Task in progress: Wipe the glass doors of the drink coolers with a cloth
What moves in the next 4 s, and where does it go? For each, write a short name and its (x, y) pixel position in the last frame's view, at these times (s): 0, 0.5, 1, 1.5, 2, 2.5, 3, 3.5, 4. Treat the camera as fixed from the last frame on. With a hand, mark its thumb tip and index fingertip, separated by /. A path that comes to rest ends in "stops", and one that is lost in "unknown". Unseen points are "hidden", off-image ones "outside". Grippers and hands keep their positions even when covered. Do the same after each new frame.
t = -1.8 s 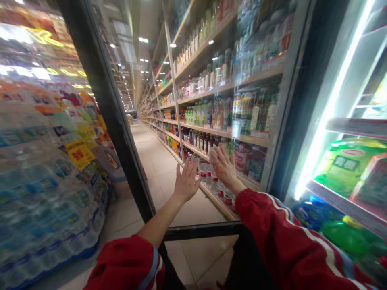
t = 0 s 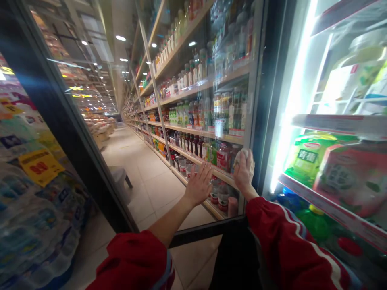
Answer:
small white cloth: (241, 157) (220, 160) (194, 164) (174, 172) (159, 179) (156, 165) (151, 163) (174, 150) (189, 145)
left hand: (211, 184)/(212, 169) (189, 189)/(190, 175) (172, 194)/(171, 180) (156, 197)/(154, 182) (143, 198)/(141, 184) (144, 194)/(139, 179) (140, 195)/(133, 182) (152, 186)/(147, 172) (161, 178)/(157, 163)
right hand: (238, 163)/(240, 151) (217, 170)/(215, 159) (193, 175)/(187, 167) (178, 181)/(169, 176) (164, 187)/(153, 183) (160, 177)/(149, 170) (156, 173)/(146, 166) (174, 162)/(167, 153) (188, 156)/(182, 145)

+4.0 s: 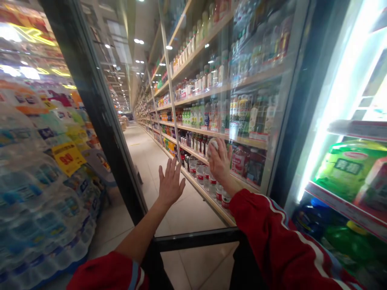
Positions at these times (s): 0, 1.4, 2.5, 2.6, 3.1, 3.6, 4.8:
small white cloth: (213, 146) (218, 160) (240, 157) (253, 153) (252, 148) (222, 142) (178, 141)
left hand: (183, 177)/(181, 161) (203, 173)/(205, 158) (221, 173)/(224, 159) (220, 172)/(224, 159) (230, 166)/(235, 153) (212, 157)/(215, 142) (179, 151)/(181, 143)
right hand: (211, 157)/(206, 145) (217, 169)/(212, 159) (235, 166)/(237, 154) (246, 162)/(251, 150) (247, 156)/(251, 143) (221, 152)/(217, 141) (202, 139)/(197, 125)

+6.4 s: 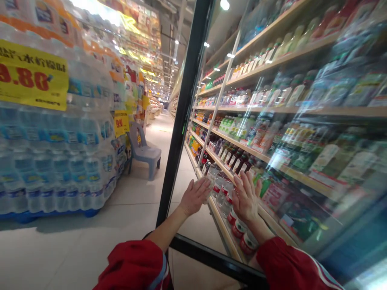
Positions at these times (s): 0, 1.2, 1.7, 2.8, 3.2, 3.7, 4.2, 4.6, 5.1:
small white cloth: (207, 184) (221, 186) (242, 186) (268, 177) (270, 153) (249, 131) (222, 105) (220, 97) (275, 117)
left hand: (205, 195)/(210, 188) (220, 199)/(225, 193) (241, 200)/(246, 195) (256, 188)/(268, 185) (260, 166)/(273, 160) (241, 147)/(258, 137) (226, 124)/(234, 105) (223, 116)/(230, 95) (268, 136)/(287, 109)
right hand: (234, 189)/(236, 176) (247, 206)/(251, 192) (264, 208)/(275, 195) (283, 179)/(291, 163) (287, 167)/(294, 152) (277, 153)/(281, 138) (264, 142)/(268, 126) (266, 144)/(270, 127) (271, 141)/(270, 124)

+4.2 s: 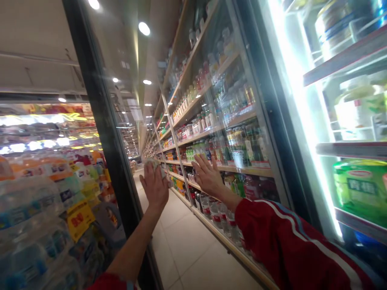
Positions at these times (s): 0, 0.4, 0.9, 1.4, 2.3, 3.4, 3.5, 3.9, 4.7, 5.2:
small white cloth: (152, 168) (147, 164) (189, 158) (181, 160) (225, 146) (233, 153) (240, 148) (236, 138) (221, 140) (215, 145)
left hand: (165, 177)/(161, 164) (159, 173)/(154, 160) (195, 169)/(188, 153) (168, 169)/(160, 155) (179, 173)/(174, 160) (198, 169)/(194, 157) stops
right hand: (197, 174)/(192, 163) (199, 175)/(193, 163) (199, 172)/(191, 162) (178, 167)/(180, 159) (223, 158)/(220, 146) (230, 165)/(228, 152) (237, 162)/(236, 148) (232, 151)/(231, 137) (220, 152)/(216, 140) (216, 157)/(210, 144)

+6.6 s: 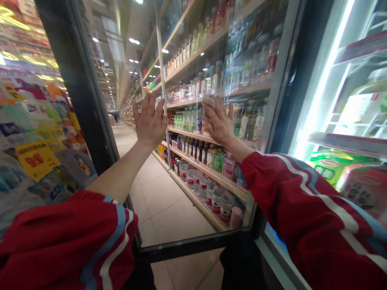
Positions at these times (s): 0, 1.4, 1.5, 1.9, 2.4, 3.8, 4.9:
small white cloth: (209, 106) (203, 71) (190, 74) (164, 59) (199, 60) (269, 31) (169, 34)
left hand: (167, 117)/(162, 99) (131, 115)/(123, 96) (129, 115)/(122, 95) (126, 102)/(119, 84) (167, 85)/(163, 62) (165, 73)/(152, 42) (171, 59)/(173, 40)
right hand: (207, 119)/(203, 103) (196, 90)/(197, 67) (185, 91)/(183, 70) (165, 83)/(158, 62) (193, 79)/(191, 58) (250, 51)/(261, 31) (169, 71)/(171, 33)

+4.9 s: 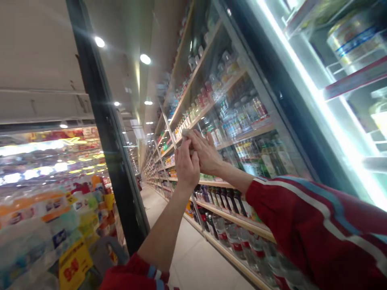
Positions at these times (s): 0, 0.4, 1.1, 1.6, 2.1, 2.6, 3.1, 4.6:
small white cloth: (186, 135) (200, 132) (200, 138) (183, 142) (155, 148) (155, 154) (156, 163) (200, 172)
left hand: (193, 151)/(190, 138) (212, 144)/(208, 134) (201, 153)/(203, 143) (191, 158)/(190, 144) (171, 161)/(161, 147) (170, 167)/(160, 152) (171, 174)/(166, 159) (203, 189)/(205, 174)
right hand: (191, 156)/(187, 134) (214, 143)/(208, 128) (212, 146)/(207, 133) (212, 148)/(209, 134) (216, 155)/(209, 137) (220, 157)/(214, 141) (224, 168)/(218, 152) (224, 175)/(220, 159)

